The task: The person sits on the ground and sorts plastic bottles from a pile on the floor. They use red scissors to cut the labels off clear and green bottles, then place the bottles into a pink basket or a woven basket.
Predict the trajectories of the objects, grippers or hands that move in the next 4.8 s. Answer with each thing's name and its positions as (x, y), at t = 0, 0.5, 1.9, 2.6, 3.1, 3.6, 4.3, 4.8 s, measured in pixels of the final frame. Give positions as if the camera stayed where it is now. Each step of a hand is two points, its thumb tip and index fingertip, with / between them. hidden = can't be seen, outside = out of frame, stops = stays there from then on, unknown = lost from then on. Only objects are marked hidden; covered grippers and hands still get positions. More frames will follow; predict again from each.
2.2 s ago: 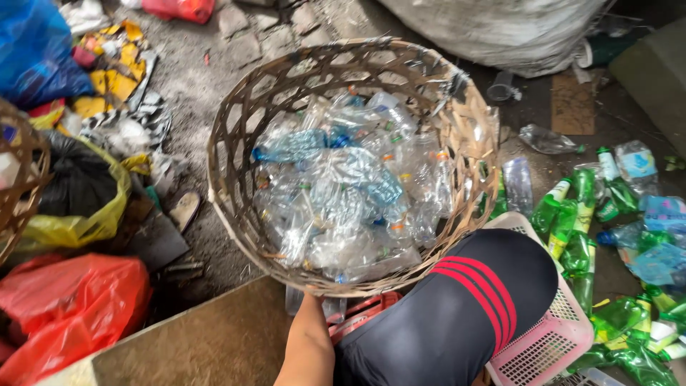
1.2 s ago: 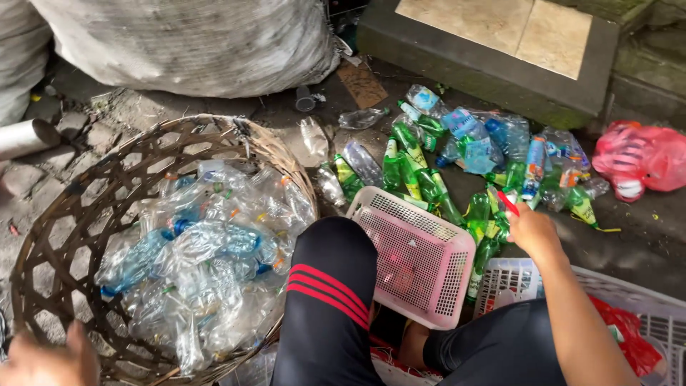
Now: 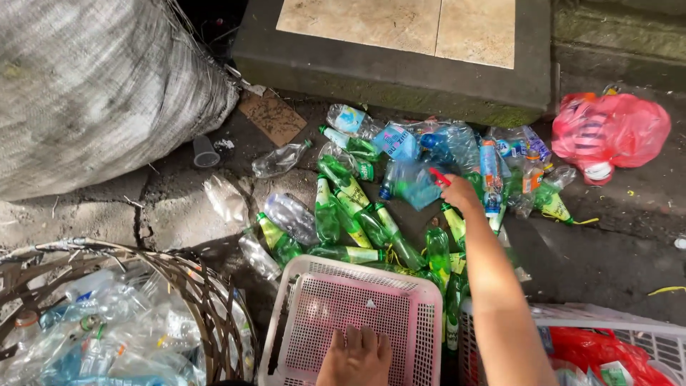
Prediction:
red cutter: (439, 177) (437, 185) (460, 186) (483, 331) (501, 305) (481, 297) (499, 307) (507, 291)
clear bottle with dark blue cap: hidden (402, 232) (409, 205) (414, 290) (436, 266) (427, 254) (435, 309) (425, 321)
left hand: (374, 348)/(371, 344) (383, 371)/(371, 332) (376, 249)/(348, 244) (396, 297)/(383, 304) (424, 313)/(392, 308) (410, 304)/(396, 320) (419, 308)/(392, 292) (411, 310)/(406, 301)
right hand: (444, 186)/(442, 179) (435, 198)/(447, 204) (430, 207)/(444, 202) (417, 344)/(453, 346) (435, 311)/(466, 319) (422, 303)/(448, 310) (431, 322)/(464, 325) (452, 301)/(478, 301)

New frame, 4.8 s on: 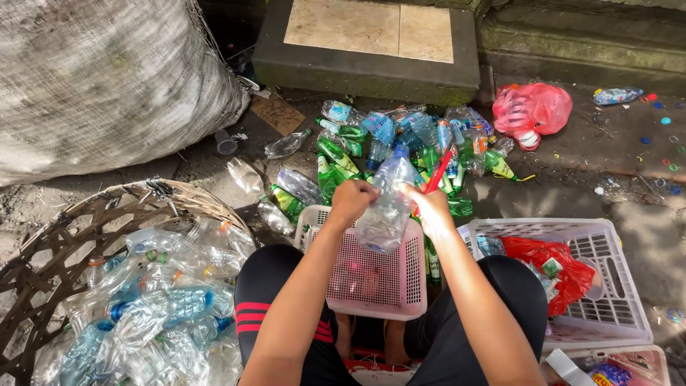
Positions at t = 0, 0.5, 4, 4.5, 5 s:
red cutter: (437, 175) (422, 184) (394, 160) (390, 188) (401, 190)
clear bottle with dark blue cap: (388, 202) (383, 219) hidden hidden hidden
clear water bottle with pale blue cap: hidden hidden (385, 174) (388, 187) (387, 194)
light blue bottle label: hidden hidden (389, 180) (393, 199) (388, 202)
left hand: (379, 195)/(376, 195) (385, 183)/(378, 194) (358, 276)/(360, 265) (345, 257)/(349, 247) (364, 252)/(345, 235)
right hand: (404, 186)/(422, 188) (390, 203)/(411, 201) (404, 170)/(400, 162) (401, 196)/(404, 195) (389, 203)/(405, 208)

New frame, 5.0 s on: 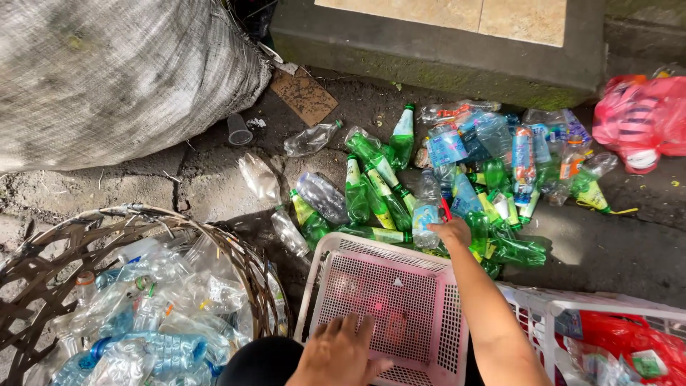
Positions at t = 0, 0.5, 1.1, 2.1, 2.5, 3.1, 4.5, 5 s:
red cutter: (445, 210) (493, 241) (491, 359) (403, 331) (394, 349) (495, 316) (522, 313) (456, 362)
clear water bottle with pale blue cap: (427, 212) (432, 213) (407, 260) (373, 252) (351, 243) (394, 251) (398, 257) (372, 251)
light blue bottle label: (426, 222) (437, 243) (416, 302) (393, 297) (372, 284) (405, 285) (449, 291) (442, 281)
left hand: (393, 355)/(369, 314) (385, 272)/(366, 255) (396, 264)/(390, 262) (352, 263)/(357, 271) (324, 250)/(339, 260) (376, 243)/(374, 255) (379, 244)/(383, 241) (349, 248)/(354, 232)
right hand: (427, 225)/(447, 232) (462, 256)/(489, 260) outside/(504, 327) (425, 378)/(412, 326) outside/(408, 350) (432, 346)/(470, 313) (490, 320)/(481, 318) (451, 345)/(442, 287)

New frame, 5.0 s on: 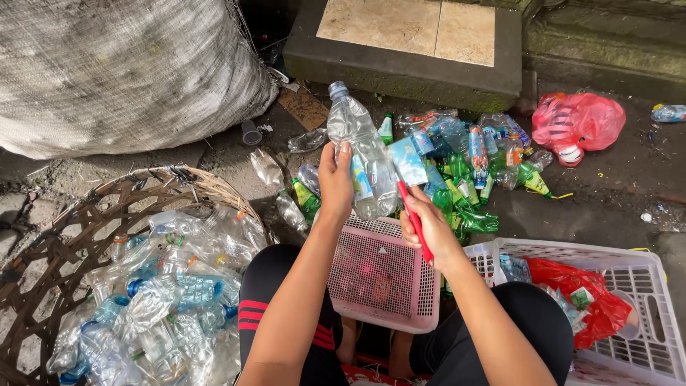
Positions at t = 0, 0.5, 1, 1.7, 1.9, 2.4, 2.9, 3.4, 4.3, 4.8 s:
red cutter: (415, 220) (419, 215) (438, 205) (431, 213) (429, 213) (427, 215) (441, 216) (448, 214) (436, 222) (411, 221)
clear water bottle with pale blue cap: (360, 153) (362, 157) (365, 156) (376, 159) (375, 161) (377, 153) (387, 168) (391, 160) (382, 168) (366, 174)
light blue bottle label: (403, 164) (404, 157) (419, 151) (415, 157) (413, 156) (417, 159) (424, 156) (432, 154) (415, 166) (385, 185)
left hand: (346, 144)/(349, 139) (342, 146)/(347, 143) (346, 145)/(353, 147) (356, 150)/(362, 148) (356, 150)/(362, 149) (361, 149)/(365, 140) (384, 169)/(366, 161) (359, 184)/(365, 147) (354, 150)/(364, 164) (358, 147)/(361, 168)
right hand: (409, 197)/(406, 180) (416, 188)/(407, 174) (440, 182)/(422, 175) (431, 179)/(429, 205) (426, 188)/(407, 176) (425, 184)/(417, 192) (439, 182)/(437, 206) (449, 180)/(445, 202) (431, 201)/(415, 180) (413, 218)/(401, 201)

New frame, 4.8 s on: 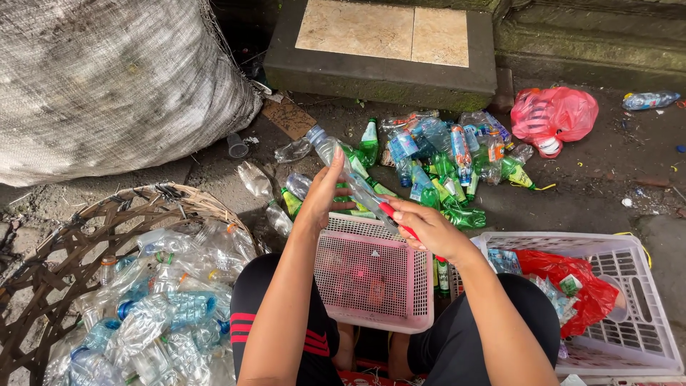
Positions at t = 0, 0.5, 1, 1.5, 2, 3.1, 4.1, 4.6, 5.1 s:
red cutter: (397, 218) (406, 213) (440, 206) (554, 205) (602, 323) (578, 289) (393, 207) (420, 220) (470, 208)
clear water bottle with pale blue cap: (350, 175) (346, 170) (344, 158) (322, 161) (299, 154) (297, 160) (345, 186) (384, 179) (162, 169)
light blue bottle label: (370, 184) (376, 172) (391, 149) (534, 149) (580, 282) (541, 292) (556, 310) stops
left hand: (341, 149)/(346, 169) (339, 150)/(340, 165) (341, 152)/(336, 140) (317, 151)/(318, 143) (312, 144)/(315, 143) (312, 147)/(307, 150) (356, 172)/(335, 187) (369, 195)/(366, 201) (135, 190)/(152, 193)
right hand: (398, 214)/(386, 199) (402, 203)/(393, 184) (441, 179)/(427, 182) (574, 174)/(560, 199) (619, 307)/(606, 317) (565, 283)/(561, 296) (370, 231)/(384, 217) (391, 214)/(398, 215) (482, 177)/(467, 187)

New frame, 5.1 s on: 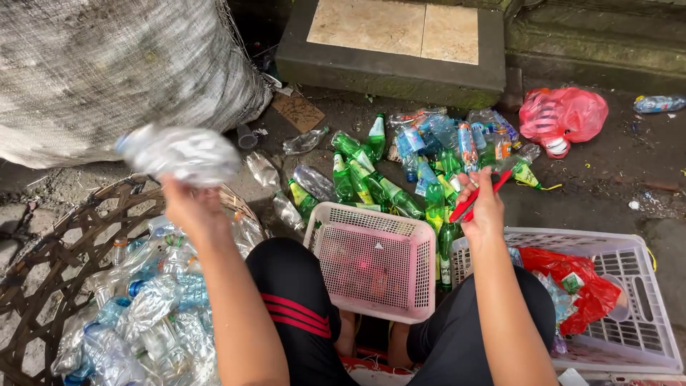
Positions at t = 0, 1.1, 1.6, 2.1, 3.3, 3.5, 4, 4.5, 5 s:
red cutter: (477, 196) (486, 184) (468, 193) (431, 149) (433, 147) (402, 161) (462, 153) (457, 182) (440, 146)
clear water bottle with pale blue cap: (180, 154) (99, 283) (99, 283) (99, 283) (99, 283) hidden hidden hidden hidden
bottle with orange and blue label: (467, 148) (467, 148) (467, 148) (467, 148) (467, 148) (467, 148) (454, 152) (451, 146) (451, 146)
left hand: (164, 166)/(178, 170) (312, 129)/(311, 133) (298, 135)/(298, 139) (308, 135)/(310, 139) (307, 145)/(312, 146) (308, 142)/(315, 144) (306, 148)/(312, 147) (304, 152)/(309, 150) (306, 156)/(311, 156)
right hand: (490, 166)/(475, 176) (483, 156)/(478, 165) (466, 185)/(468, 187) (431, 155)/(434, 152) (434, 159)/(434, 152) (407, 166)/(395, 160) (464, 156)/(467, 156) (463, 196)/(458, 188) (445, 153)/(447, 148)

